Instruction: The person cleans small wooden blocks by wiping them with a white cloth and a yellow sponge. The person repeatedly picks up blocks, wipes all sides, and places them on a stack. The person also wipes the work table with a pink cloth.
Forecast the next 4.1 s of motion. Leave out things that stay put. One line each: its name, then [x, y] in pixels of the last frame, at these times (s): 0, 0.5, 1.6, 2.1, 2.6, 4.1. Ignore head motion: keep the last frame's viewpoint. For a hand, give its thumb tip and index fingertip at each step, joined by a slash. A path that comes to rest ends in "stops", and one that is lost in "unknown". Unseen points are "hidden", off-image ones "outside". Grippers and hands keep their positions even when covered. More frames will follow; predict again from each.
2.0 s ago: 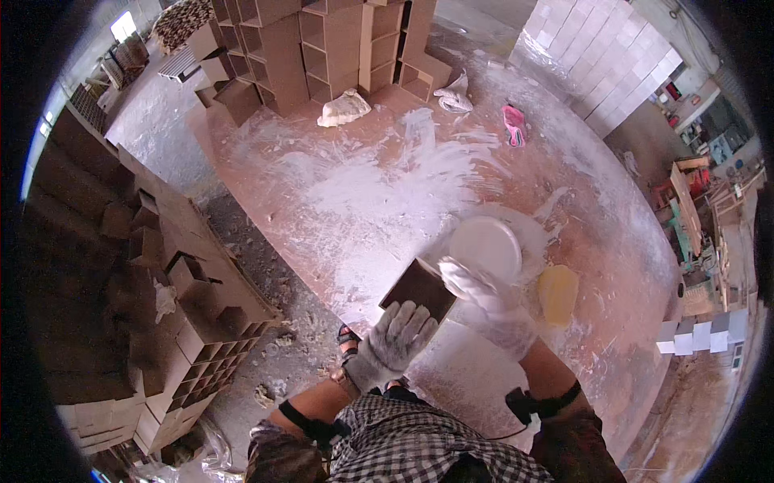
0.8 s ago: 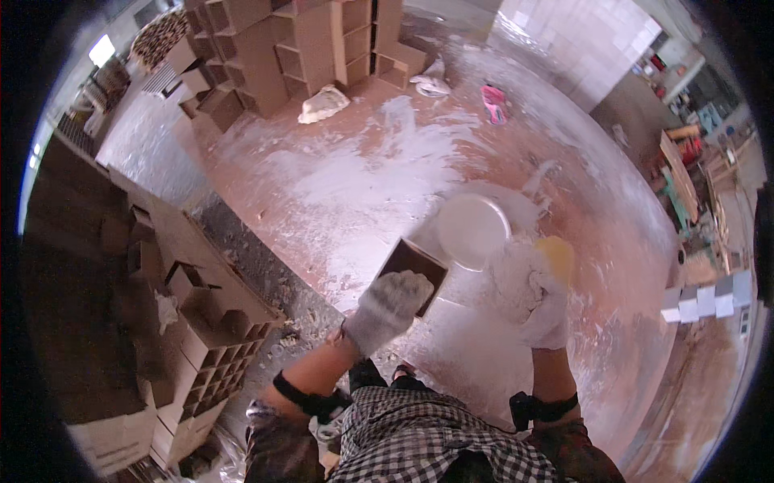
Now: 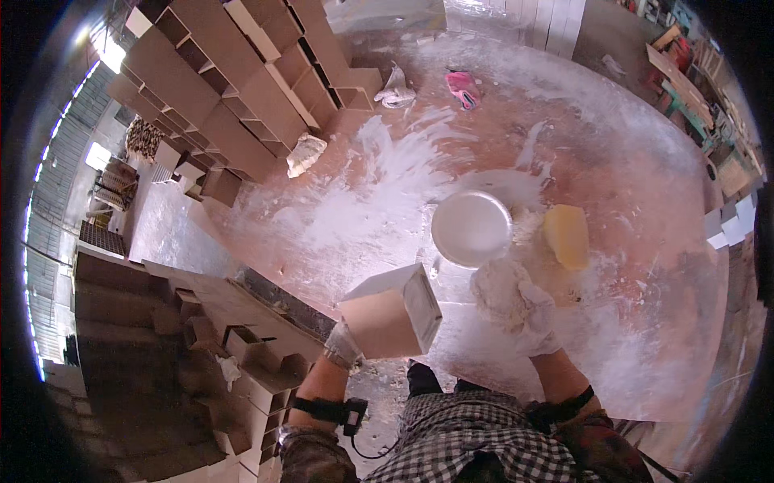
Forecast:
small open wooden box: [391, 313] [423, 303] [428, 307] [429, 302] [427, 299] hidden
paint-soaked white rag: [501, 291] [490, 279] [462, 322] [459, 322] [453, 307] [447, 346]
left hand: [386, 318]/[392, 303] [408, 315]/[413, 304] [432, 311]/[437, 298] [426, 288]/[438, 286] [446, 300]/[446, 286] unknown
right hand: [529, 280]/[500, 262] [493, 291]/[485, 266] [458, 331]/[445, 315] [452, 331]/[438, 314] [445, 322]/[433, 304] [461, 354]/[452, 335]

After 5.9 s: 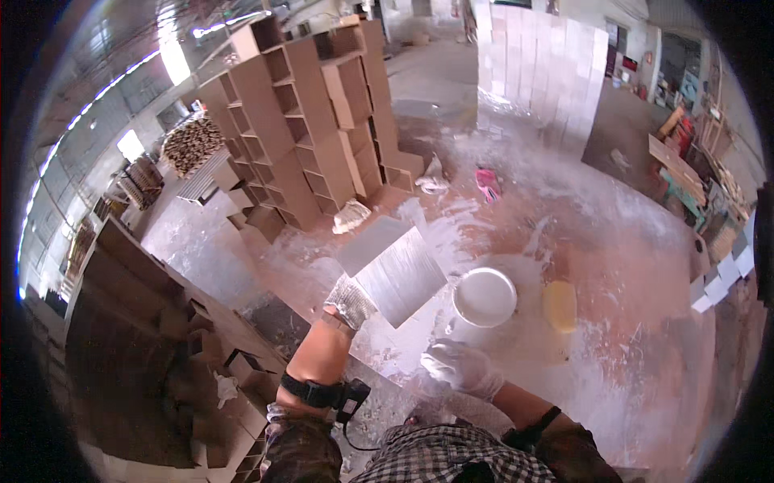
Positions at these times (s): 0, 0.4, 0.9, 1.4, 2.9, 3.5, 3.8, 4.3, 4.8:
small open wooden box: [392, 270] [373, 256] [390, 257] [406, 277] [437, 337] [399, 330] [393, 332] [393, 334] [370, 317]
paint-soaked white rag: [443, 367] [420, 281] [475, 309] [499, 340] hidden hidden hidden hidden hidden
yellow sponge: [559, 305] [559, 305] [559, 305] [559, 305] [523, 305] [444, 294] [438, 285] [405, 312] [405, 309]
left hand: [384, 255]/[397, 238] [365, 238]/[389, 222] [380, 236]/[399, 218] [392, 261]/[416, 246] [441, 337]/[454, 322] [402, 340]/[406, 319] [409, 347]/[407, 319] [404, 339]/[412, 315] [377, 318]/[391, 298]
right hand: [438, 369]/[429, 353] [417, 307]/[409, 272] [467, 317]/[463, 296] [499, 347]/[493, 332] [548, 342]/[534, 305] [475, 326]/[472, 272] [424, 337]/[456, 263] [421, 341]/[410, 301] [416, 335]/[417, 292]

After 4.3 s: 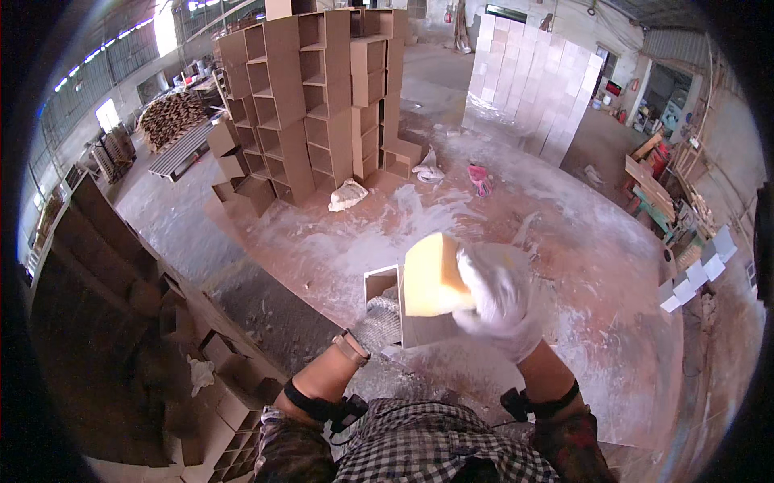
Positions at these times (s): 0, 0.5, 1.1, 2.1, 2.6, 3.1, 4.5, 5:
small open wooden box: [406, 308] [384, 290] [382, 277] [416, 276] [415, 274] [403, 300] [423, 271] [427, 278]
yellow sponge: [438, 277] [443, 268] [456, 294] [445, 315] [469, 351] [454, 264] [444, 356] [473, 323]
left hand: [419, 312]/[425, 289] [393, 290]/[403, 272] [388, 291]/[395, 266] [406, 309]/[415, 298] [405, 280]/[416, 254] [385, 274]/[406, 258] [358, 214]/[423, 233] [385, 227]/[431, 240]
right hand: [458, 303]/[460, 257] [463, 292]/[477, 244] [463, 317]/[467, 277] [458, 330]/[457, 307] [474, 358]/[472, 325] [443, 310]/[474, 243] [456, 360]/[443, 334] [481, 334]/[479, 298]

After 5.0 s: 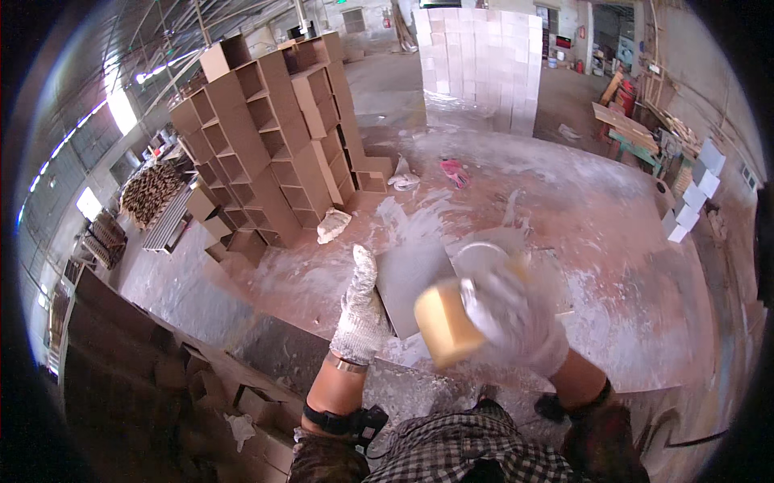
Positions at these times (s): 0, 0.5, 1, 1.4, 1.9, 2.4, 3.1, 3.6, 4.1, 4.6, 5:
small open wooden box: [414, 285] [426, 287] [401, 263] [423, 290] [443, 301] [462, 304] [479, 281] [497, 281] [481, 271] [492, 279] [500, 280]
yellow sponge: [460, 319] [484, 329] [489, 293] [441, 223] [519, 258] [485, 357] [506, 348] [553, 257] [603, 281] [586, 344] [571, 320]
left hand: [359, 250]/[409, 248] [379, 299]/[406, 269] [420, 308]/[416, 274] [427, 298]/[437, 270] [426, 304]/[431, 286] [446, 322]/[457, 291] [466, 297]/[471, 281] [499, 285]/[493, 261] [470, 282]/[477, 263] [480, 296]/[484, 271] [516, 304]/[513, 271]
right hand: [480, 325]/[464, 292] [486, 340]/[500, 289] [479, 312]/[494, 270] [476, 248]/[465, 177] [517, 301]/[510, 235] [498, 362]/[490, 341] [516, 353]/[511, 328] [563, 271]/[565, 222] [608, 282]/[614, 248] [592, 343]/[581, 319] [572, 330]/[576, 286]

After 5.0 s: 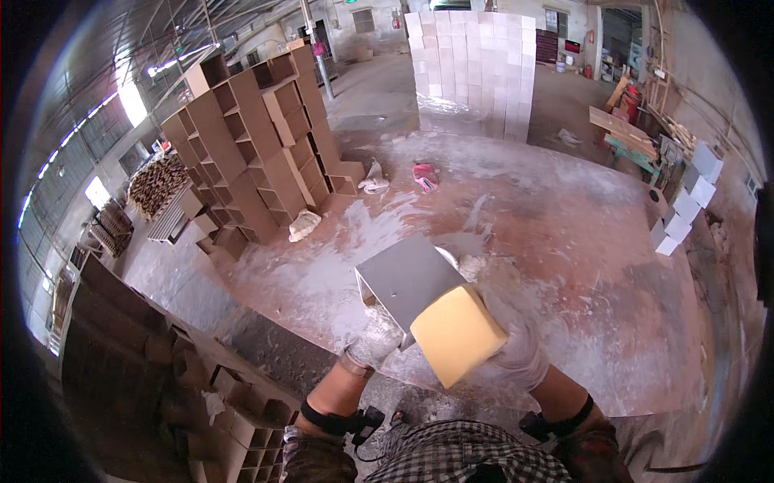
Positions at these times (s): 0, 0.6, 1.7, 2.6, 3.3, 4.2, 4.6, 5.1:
small open wooden box: [409, 284] [386, 274] [364, 281] [371, 271] [345, 256] [321, 253] [344, 239] [327, 248]
yellow sponge: [460, 333] [393, 320] [331, 251] [374, 237] [428, 327] [381, 342] [338, 269] [451, 326]
left hand: [426, 309]/[425, 276] [386, 301]/[396, 287] [378, 281]/[384, 252] [381, 261]/[386, 234] [314, 243]/[339, 230] [315, 240]/[328, 225] [346, 239]/[358, 223] [324, 230]/[335, 219]
right hand: [462, 344]/[470, 297] [434, 312]/[392, 260] [372, 268]/[351, 205] [413, 255]/[402, 206] [427, 333]/[436, 287] [387, 349]/[386, 300] [369, 281]/[345, 259] [460, 344]/[461, 314]

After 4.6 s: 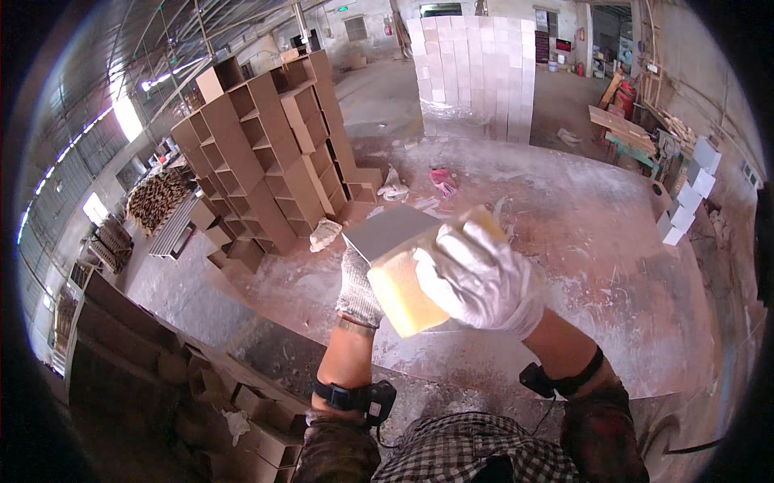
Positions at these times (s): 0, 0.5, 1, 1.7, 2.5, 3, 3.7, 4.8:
small open wooden box: [393, 248] [377, 258] [360, 333] [310, 296] [315, 300] [413, 328] [505, 439] [595, 424]
yellow sponge: [423, 278] [493, 327] [551, 322] [573, 318] stops
crumpled whitish cloth: [392, 186] [392, 186] [392, 186] [392, 186] [403, 174] [431, 287] [516, 442] [652, 411]
left hand: [397, 248]/[405, 232] [375, 240]/[381, 228] [360, 337]/[357, 319] [309, 290]/[312, 284] [321, 296]/[327, 291] [387, 360]/[405, 349] [498, 419]/[520, 416] [609, 407]/[618, 402]
right hand: [443, 287]/[426, 267] [503, 343]/[502, 314] [544, 297]/[561, 268] [390, 195]/[393, 192] [412, 161]/[409, 160] [450, 289]/[451, 280] [520, 436]/[535, 427] [663, 404]/[670, 395]

